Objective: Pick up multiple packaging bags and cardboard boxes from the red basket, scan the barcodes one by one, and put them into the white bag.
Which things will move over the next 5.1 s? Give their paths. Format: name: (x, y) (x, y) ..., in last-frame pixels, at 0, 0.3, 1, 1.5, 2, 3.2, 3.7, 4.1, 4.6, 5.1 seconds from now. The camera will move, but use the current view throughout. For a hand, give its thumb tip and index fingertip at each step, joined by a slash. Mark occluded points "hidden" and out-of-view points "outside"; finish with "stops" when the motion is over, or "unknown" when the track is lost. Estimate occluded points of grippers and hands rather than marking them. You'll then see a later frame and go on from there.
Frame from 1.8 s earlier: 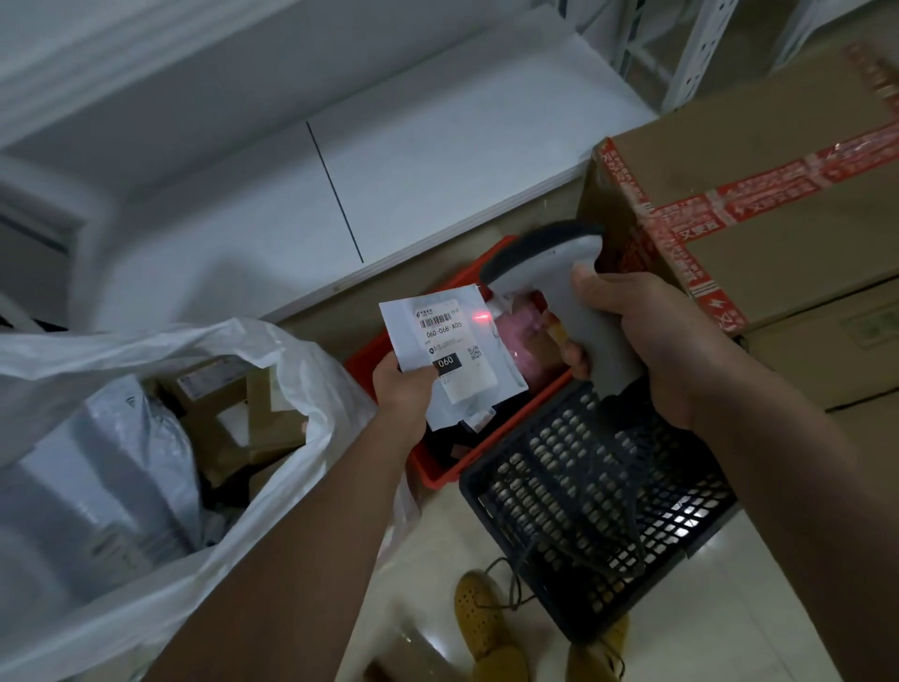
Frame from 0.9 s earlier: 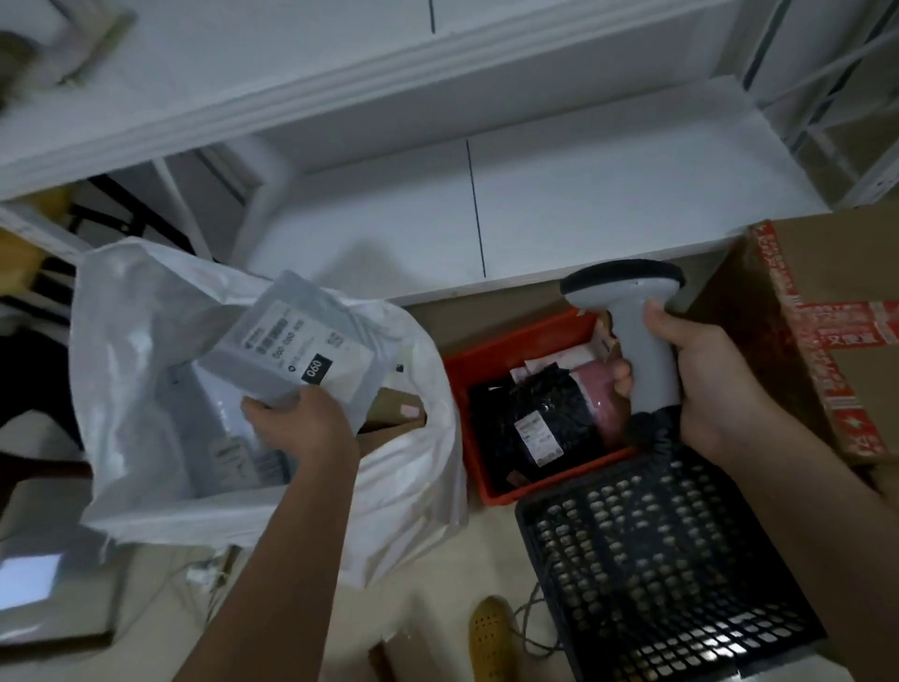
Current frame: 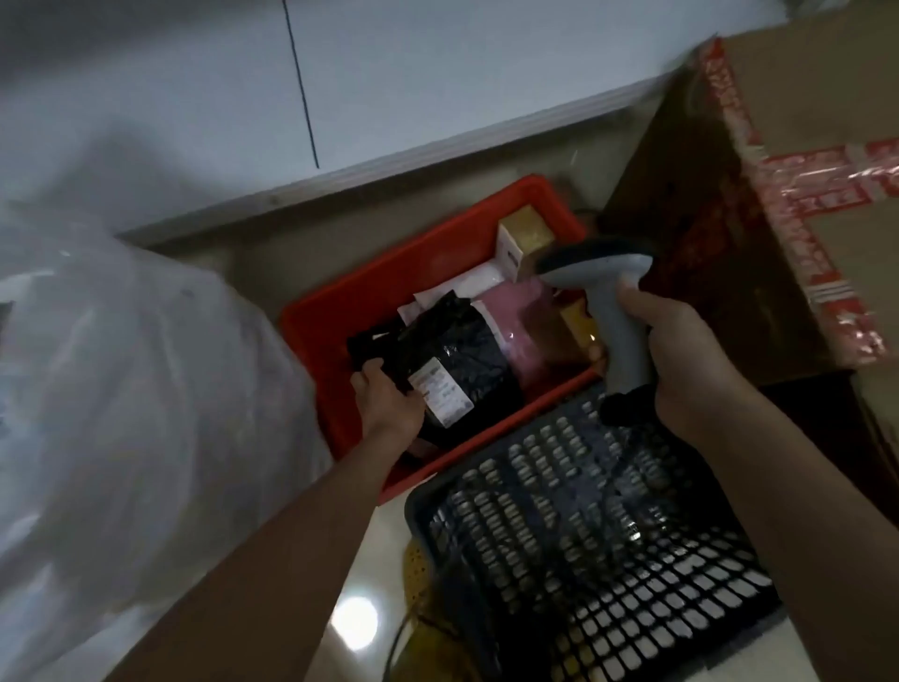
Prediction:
gray barcode scanner: (612, 307) (556, 322) (582, 309) (723, 278) outside hidden hidden hidden (289, 154) (545, 140)
glossy black mailer bag: (452, 368) (453, 371) (446, 357) (524, 375) (573, 326) (436, 295) (436, 296) (364, 235) (167, 335) outside
left hand: (409, 390)/(378, 360) (424, 381)/(391, 358) (433, 347)/(431, 335) (513, 349)/(466, 303) (598, 415)/(556, 370) (466, 351)/(392, 274) (461, 361)/(384, 282) (303, 299)/(193, 193) unknown
right hand: (613, 273)/(582, 301) (552, 300)/(537, 325) (558, 297)/(556, 308) (653, 329)/(671, 294) (790, 251)/(808, 245) unknown

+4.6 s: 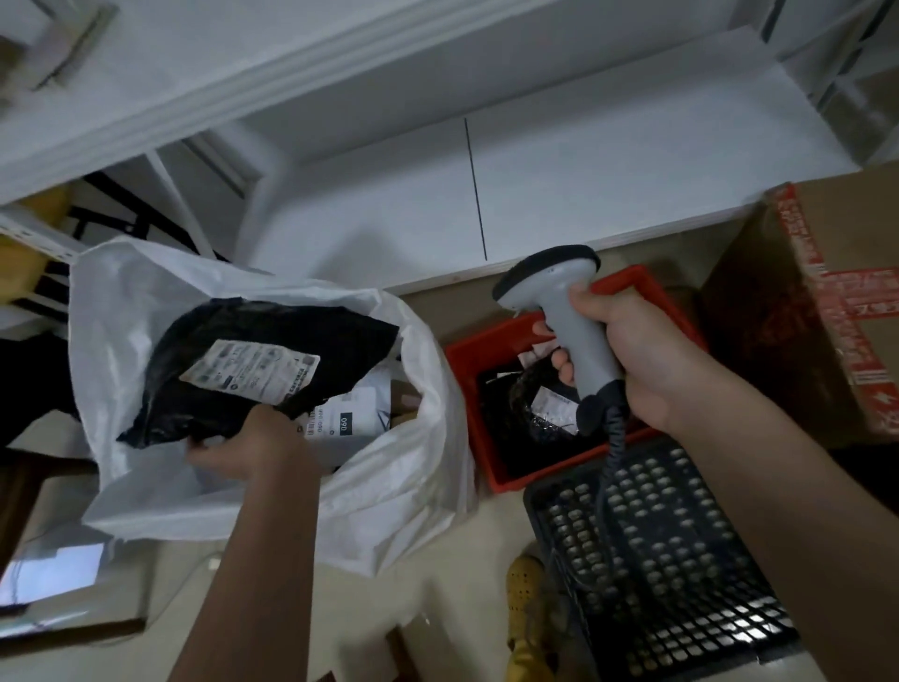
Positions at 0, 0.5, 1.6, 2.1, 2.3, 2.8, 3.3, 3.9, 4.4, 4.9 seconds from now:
gray barcode scanner: (569, 321) (638, 305) (663, 382) (741, 332) (779, 330) (827, 348) (847, 365) (792, 347) (794, 335) (738, 288)
glossy black mailer bag: (399, 355) (271, 412) stops
large crinkled black mailer bag: (541, 411) (541, 411) (556, 414) (632, 380) (655, 391) (666, 383) (638, 366) (567, 339) (558, 332) (430, 276)
right hand: (560, 288)/(533, 325) (635, 280)/(614, 315) (664, 369)/(645, 379) (697, 338)/(711, 341) (720, 349)/(758, 331) (772, 358)/(785, 354) (794, 367)/(801, 371) (802, 314)/(744, 349) (797, 295)/(759, 338) (719, 243)/(687, 275)

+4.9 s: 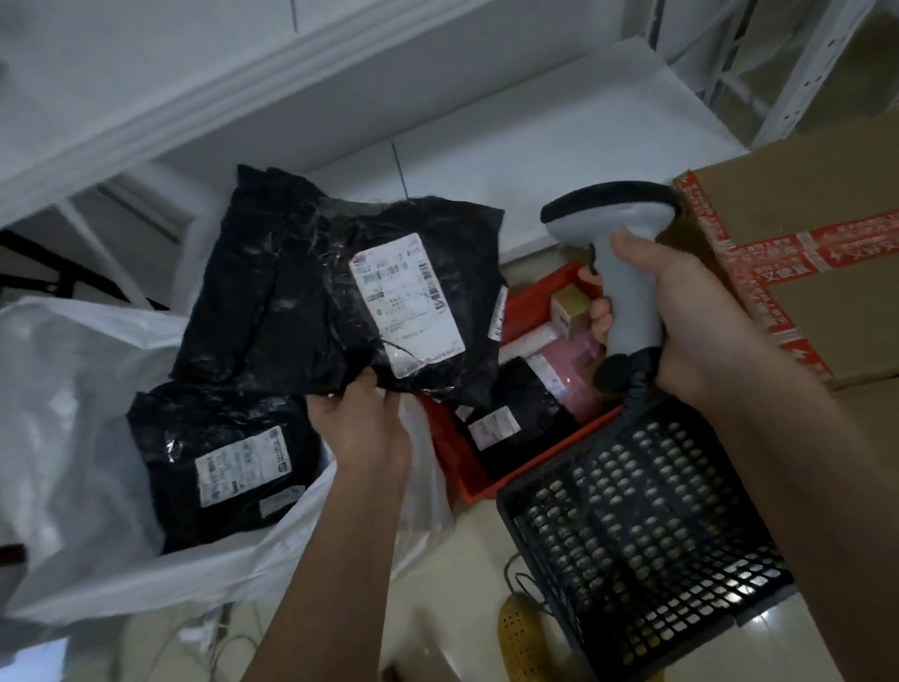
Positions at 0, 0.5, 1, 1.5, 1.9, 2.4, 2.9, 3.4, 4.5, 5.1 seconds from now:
gray barcode scanner: (625, 267) (509, 268) (606, 275) (632, 329) (626, 342) (644, 323) (683, 302) (672, 334) (634, 260) (544, 270)
large crinkled black mailer bag: (351, 295) (170, 479) (258, 437) stops
matte black mailer bag: (517, 415) (517, 415) (517, 415) (517, 415) (524, 429) (508, 358) (546, 338) (528, 333) (474, 327) (182, 442)
left hand: (377, 374)/(352, 349) (162, 479)/(155, 518) (442, 379)/(429, 358) (506, 407)/(498, 383) (505, 423)/(495, 415) (509, 374)/(499, 369) (537, 357)/(524, 343) (521, 380)/(504, 348) (474, 365)/(457, 336) (187, 434)/(149, 472)
right hand: (600, 228)/(582, 261) (480, 238)/(482, 263) (586, 255)/(581, 273) (620, 312)/(618, 323) (616, 325)/(613, 337) (617, 317)/(625, 319) (636, 319)/(666, 310) (639, 331)/(653, 338) (627, 230)/(597, 288) (525, 233)/(508, 267)

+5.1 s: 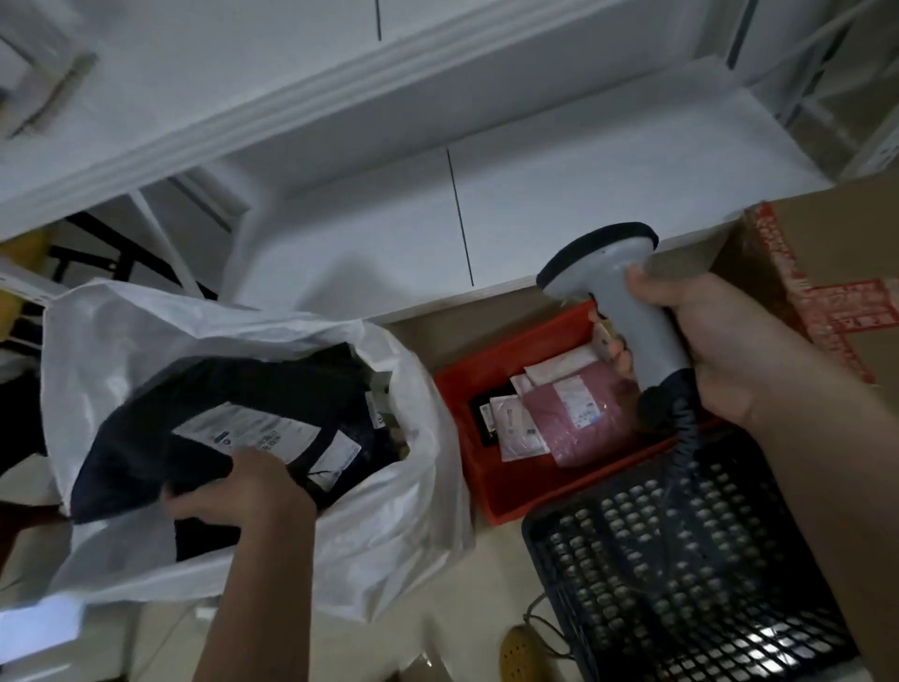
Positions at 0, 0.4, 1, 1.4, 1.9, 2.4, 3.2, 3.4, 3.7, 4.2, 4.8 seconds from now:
gray barcode scanner: (625, 309) (682, 327) (759, 380) (731, 391) (706, 385) (745, 343) (757, 415) (771, 407) (773, 369) (752, 382) (847, 446)
matte black mailer bag: (225, 433) (254, 463) stops
pink mailer bag: (579, 411) (579, 411) (579, 411) (592, 408) (568, 409) (601, 377) (611, 367) (606, 369) (646, 407) (626, 478) (515, 385)
left hand: (237, 432)/(196, 464) (428, 399)/(394, 361) (565, 428)/(552, 435) (583, 423)/(576, 432) (548, 420)/(554, 417) (540, 406)/(545, 403) (564, 449)/(562, 441) (567, 458)/(564, 468) (538, 444)/(482, 401) (545, 446)/(538, 441) (482, 411)/(475, 428)
right hand: (610, 270)/(583, 301) (669, 293)/(647, 332) (754, 360)/(732, 377) (729, 374)/(709, 385) (698, 363)/(682, 381) (736, 322)/(712, 341) (744, 379)/(759, 399) (690, 407)/(753, 402) (716, 431)/(769, 369) (730, 445)/(759, 384) (847, 406)/(787, 460)

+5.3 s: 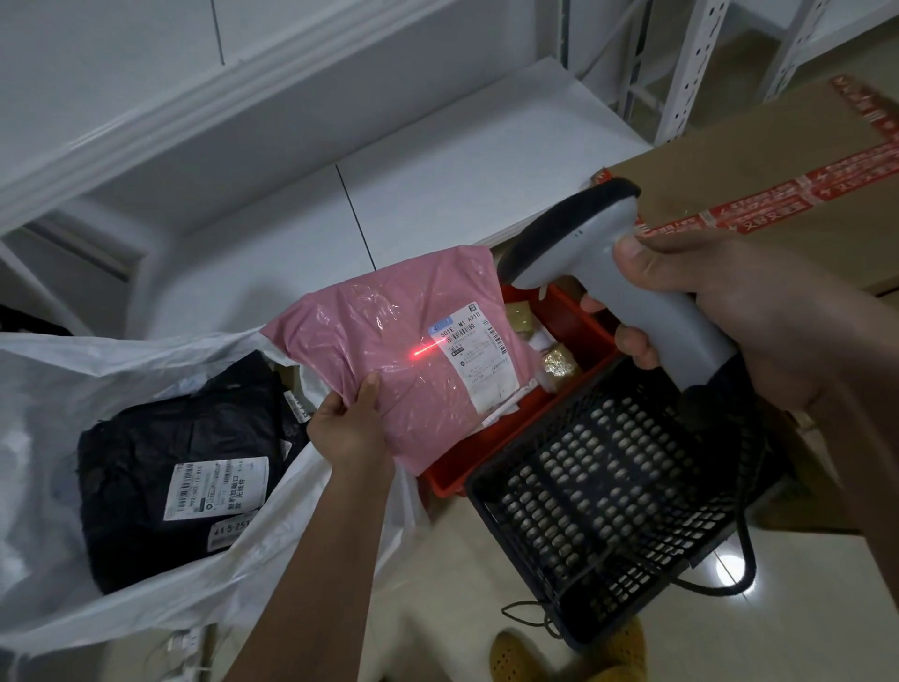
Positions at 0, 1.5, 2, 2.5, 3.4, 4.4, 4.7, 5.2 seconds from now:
gray barcode scanner: (618, 278) (540, 216) hidden hidden (595, 260) (571, 247) (564, 223) (547, 222)
pink mailer bag: (414, 352) (193, 474) stops
white padded envelope with red print: (503, 342) (503, 342) (503, 342) (510, 355) (522, 378) (461, 353) (459, 357) (453, 356)
left hand: (379, 375)/(376, 377) (390, 355)/(375, 330) unknown
right hand: (598, 241)/(584, 309) (522, 179)/(512, 224) unknown

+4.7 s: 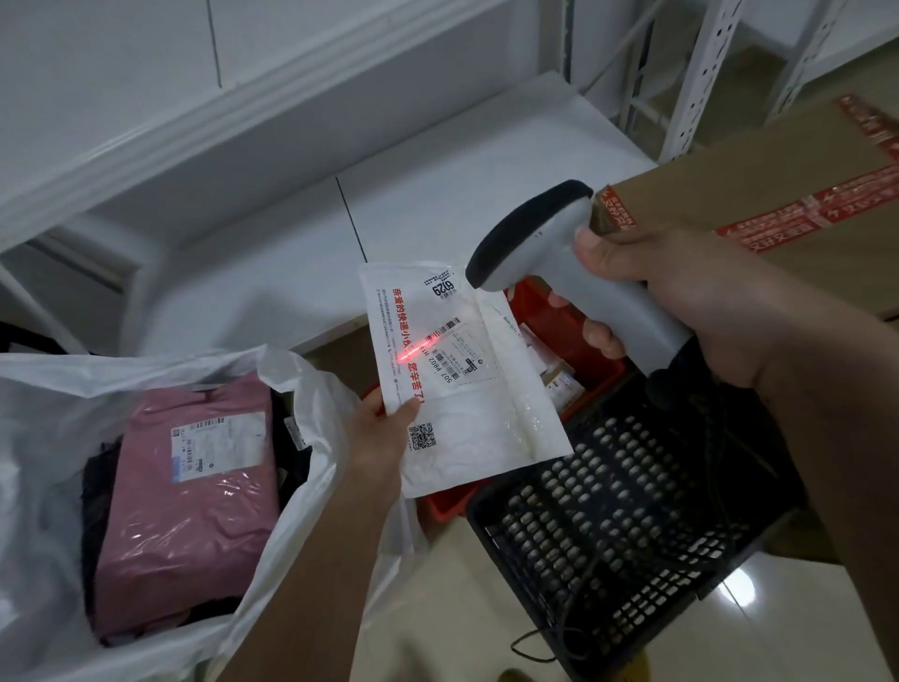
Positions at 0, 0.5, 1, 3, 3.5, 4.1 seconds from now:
gray barcode scanner: (579, 274) (562, 278) (428, 264) hidden (590, 334) (551, 357)
white padded envelope with red print: (461, 377) (454, 377) (296, 376) hidden (183, 517) (183, 517)
small cardboard box labeled 010: (514, 348) (514, 348) (514, 348) hidden (526, 398) (477, 362)
left hand: (419, 404)/(416, 384) (406, 416)/(401, 392) (243, 464)/(226, 456) unknown
right hand: (559, 230)/(557, 303) (539, 232)/(537, 303) (397, 207)/(389, 260) unknown

